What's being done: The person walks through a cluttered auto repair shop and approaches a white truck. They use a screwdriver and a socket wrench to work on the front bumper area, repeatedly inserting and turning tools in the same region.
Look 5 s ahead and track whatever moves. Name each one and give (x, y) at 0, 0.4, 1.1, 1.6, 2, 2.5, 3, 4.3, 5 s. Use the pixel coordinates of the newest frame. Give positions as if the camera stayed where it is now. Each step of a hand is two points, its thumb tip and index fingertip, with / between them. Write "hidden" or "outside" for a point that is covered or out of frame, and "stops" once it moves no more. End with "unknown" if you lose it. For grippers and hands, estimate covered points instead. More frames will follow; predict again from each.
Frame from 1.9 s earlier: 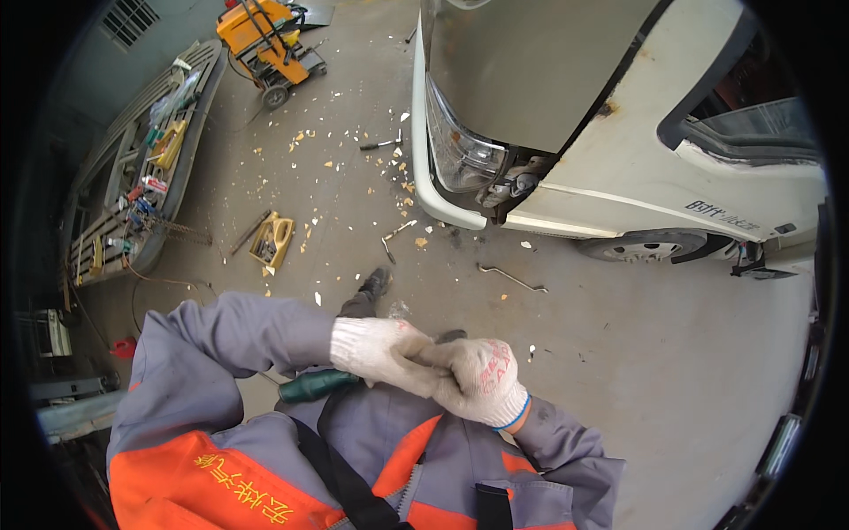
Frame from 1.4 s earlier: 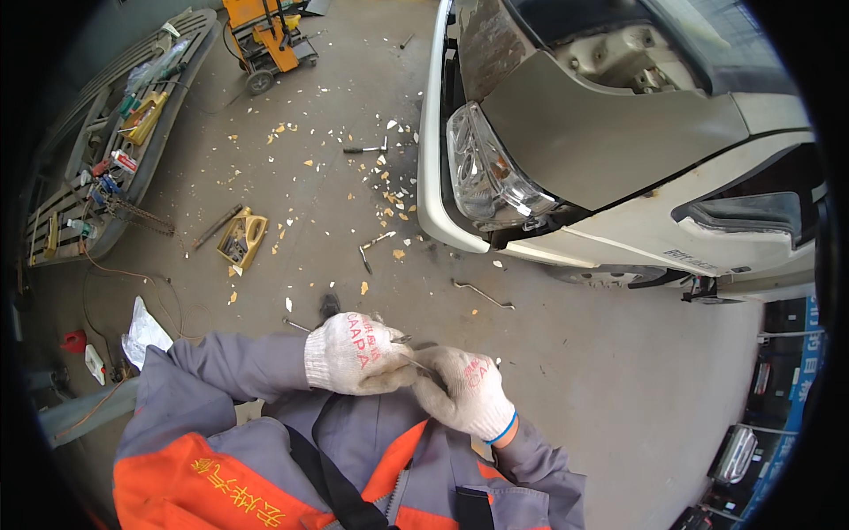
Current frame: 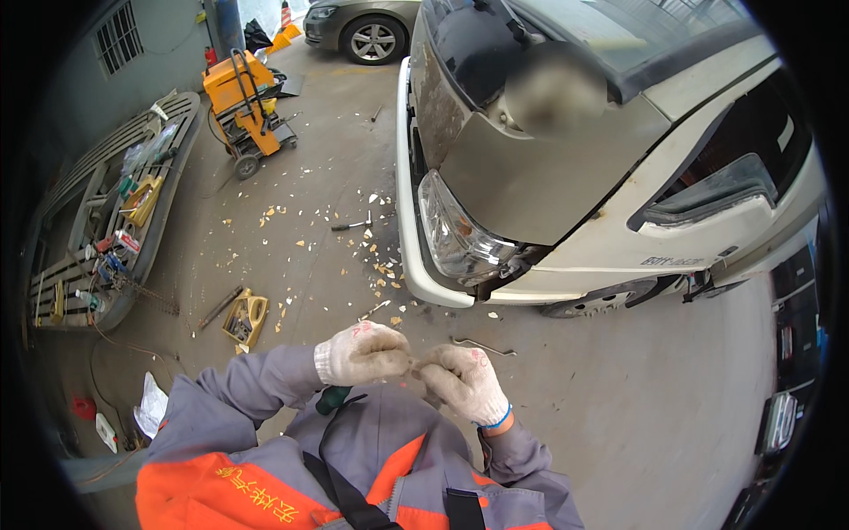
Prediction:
green-handled screwdriver: (334, 396) (387, 371) (425, 316) (426, 302) (426, 292) (423, 283) (423, 285) (478, 302) (480, 309)
small metal clip: (413, 362) (455, 312) hidden hidden hidden hidden hidden hidden hidden
left hand: (405, 363)/(404, 370) (448, 322)/(442, 316) (492, 284)/(483, 280) (486, 273)/(488, 265) (486, 267)/(490, 257) (491, 263)/(490, 256) (491, 265)/(491, 257) (518, 263)/(515, 248) (514, 266)/(508, 252)
right hand: (425, 370)/(423, 375) (471, 328)/(461, 317) (511, 272)/(504, 268) (512, 260)/(506, 259) (514, 255)/(504, 258) (510, 253)/(503, 250) (514, 249)/(504, 251) (513, 249)/(506, 246) (500, 246)/(491, 251)

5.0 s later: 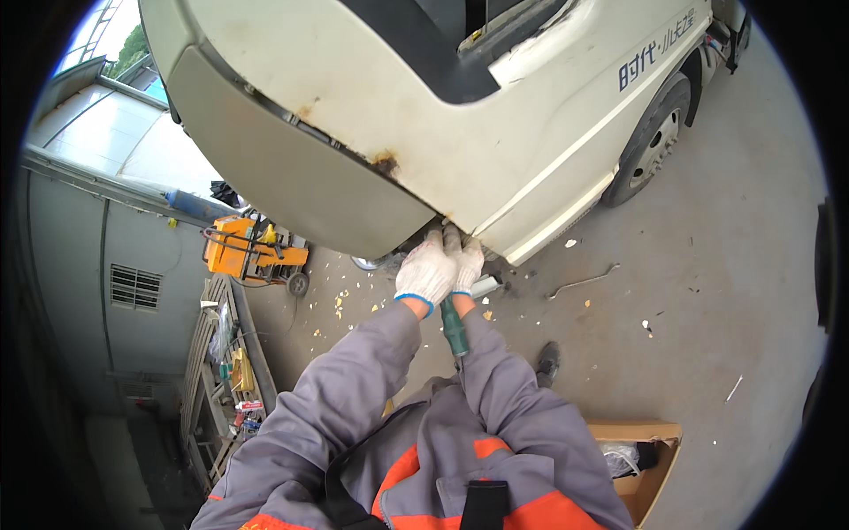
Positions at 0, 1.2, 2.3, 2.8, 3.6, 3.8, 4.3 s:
green-handled screwdriver: (451, 322) (422, 371) hidden (520, 280) (540, 273) hidden hidden
left hand: (455, 249)/(444, 236) (431, 308)/(435, 302) (459, 275)/(471, 268) (465, 267)/(473, 257) (476, 257)/(481, 248) (476, 259)/(485, 257) (429, 266)/(438, 269)
right hand: (447, 227)/(449, 236) (451, 228)/(454, 235) (458, 227)/(458, 230) (464, 225)/(463, 229) (478, 219)/(474, 229) stops

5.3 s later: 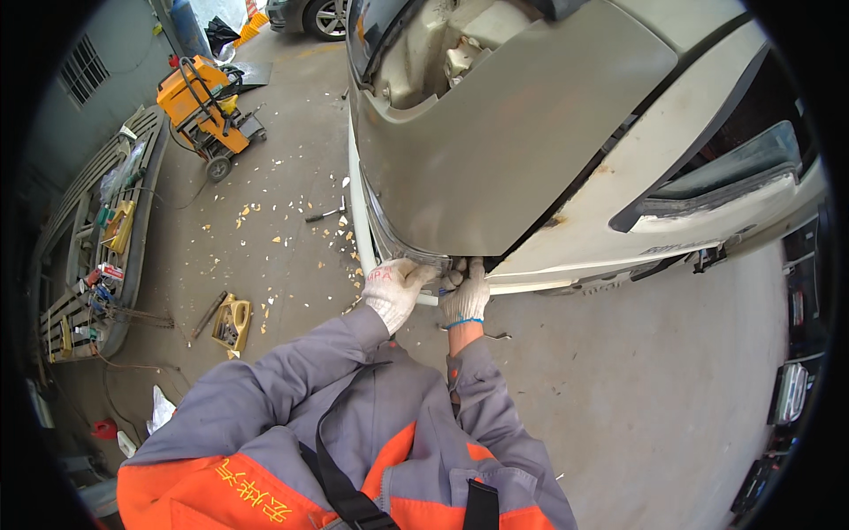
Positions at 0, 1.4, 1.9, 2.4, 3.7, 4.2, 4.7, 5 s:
left hand: (433, 270)/(416, 277) (446, 268)/(444, 275) (438, 273)/(430, 278) (415, 265)/(402, 267) (430, 292)/(426, 283) (444, 287)/(443, 273) (439, 299)/(439, 282) (439, 323)/(441, 305)

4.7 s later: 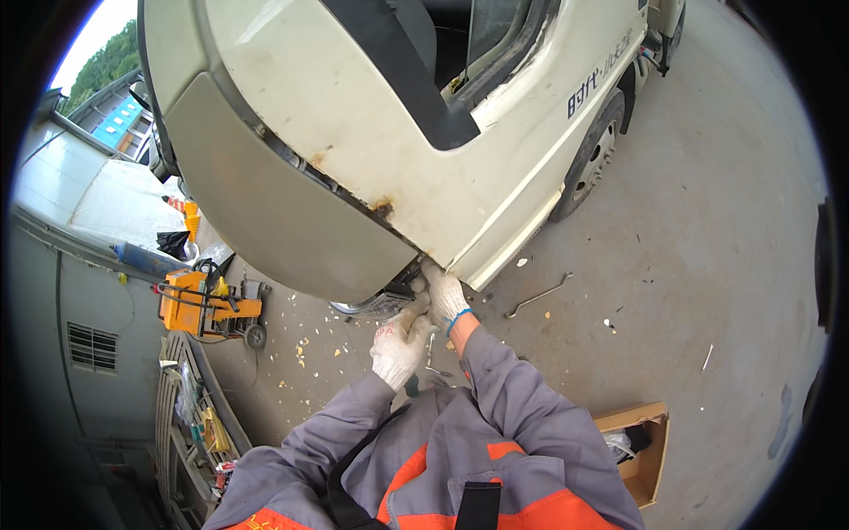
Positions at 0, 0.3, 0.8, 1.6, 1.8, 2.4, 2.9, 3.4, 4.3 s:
green-handled screwdriver: (411, 384) hidden hidden hidden hidden hidden (421, 380) (424, 375) (429, 367)
left hand: (426, 319)/(422, 304) (443, 337)/(439, 319) (439, 341)/(436, 325) (438, 342)/(437, 325) (438, 342)/(436, 325) (428, 342)/(425, 319) (427, 315)/(423, 301) (423, 324)/(422, 314) (429, 300)/(420, 281)

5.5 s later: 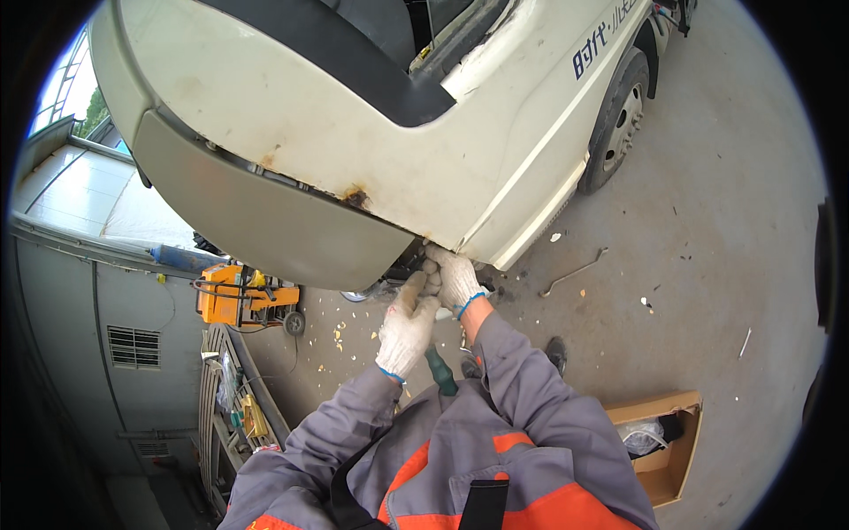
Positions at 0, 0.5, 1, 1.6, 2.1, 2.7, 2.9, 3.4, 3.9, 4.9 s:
green-handled screwdriver: (438, 367) (434, 369) (436, 359) (451, 346) (425, 383) (416, 452) (401, 460) (362, 485) (358, 490) (293, 494)
small metal clip: hidden hidden hidden hidden hidden (424, 393) (395, 405) (330, 463) (330, 480) (286, 505)
left hand: (433, 301)/(420, 280) (436, 302)/(430, 272) (427, 288)/(422, 270) (440, 266)/(428, 260) (416, 331)/(417, 316) (424, 402)/(423, 398) (397, 415)/(398, 419) (333, 466)/(340, 465) (335, 480)/(336, 479) (289, 506)/(287, 501)
right hand: (428, 247)/(427, 252) (429, 248)/(428, 252) (431, 247)/(429, 253) (438, 250)/(433, 250) (444, 263)/(449, 259) (430, 395)/(432, 389) (463, 389)/(468, 385) (529, 446)/(538, 446) (427, 432)/(436, 430) (296, 492)/(299, 488)

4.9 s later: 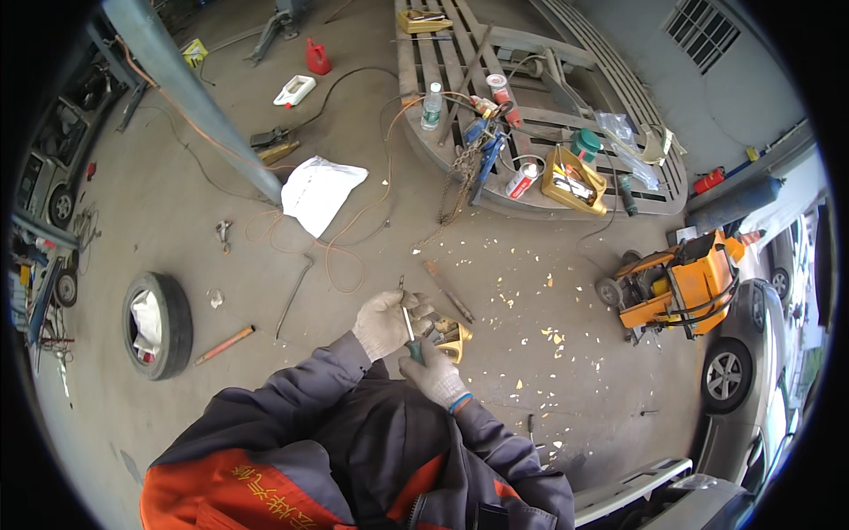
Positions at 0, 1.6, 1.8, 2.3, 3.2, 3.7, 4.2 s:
green-handled screwdriver: (413, 342) (581, 223) (571, 195) (563, 236) (552, 380) (582, 304) (603, 218)
small metal clip: (402, 282) hidden hidden hidden (523, 347) (571, 327) (582, 192)
left hand: (395, 294)/(408, 304) (424, 253)/(431, 262) (464, 265)/(467, 268) (526, 263)/(525, 268) (517, 350)/(519, 354) (577, 330)/(577, 333) (588, 195)/(584, 199)
right hand: (411, 362)/(419, 351) (562, 234)/(566, 236) (575, 201)/(576, 197) (568, 241)/(565, 236) (557, 216)/(559, 220) (553, 213)/(557, 218) (595, 145)/(586, 149)

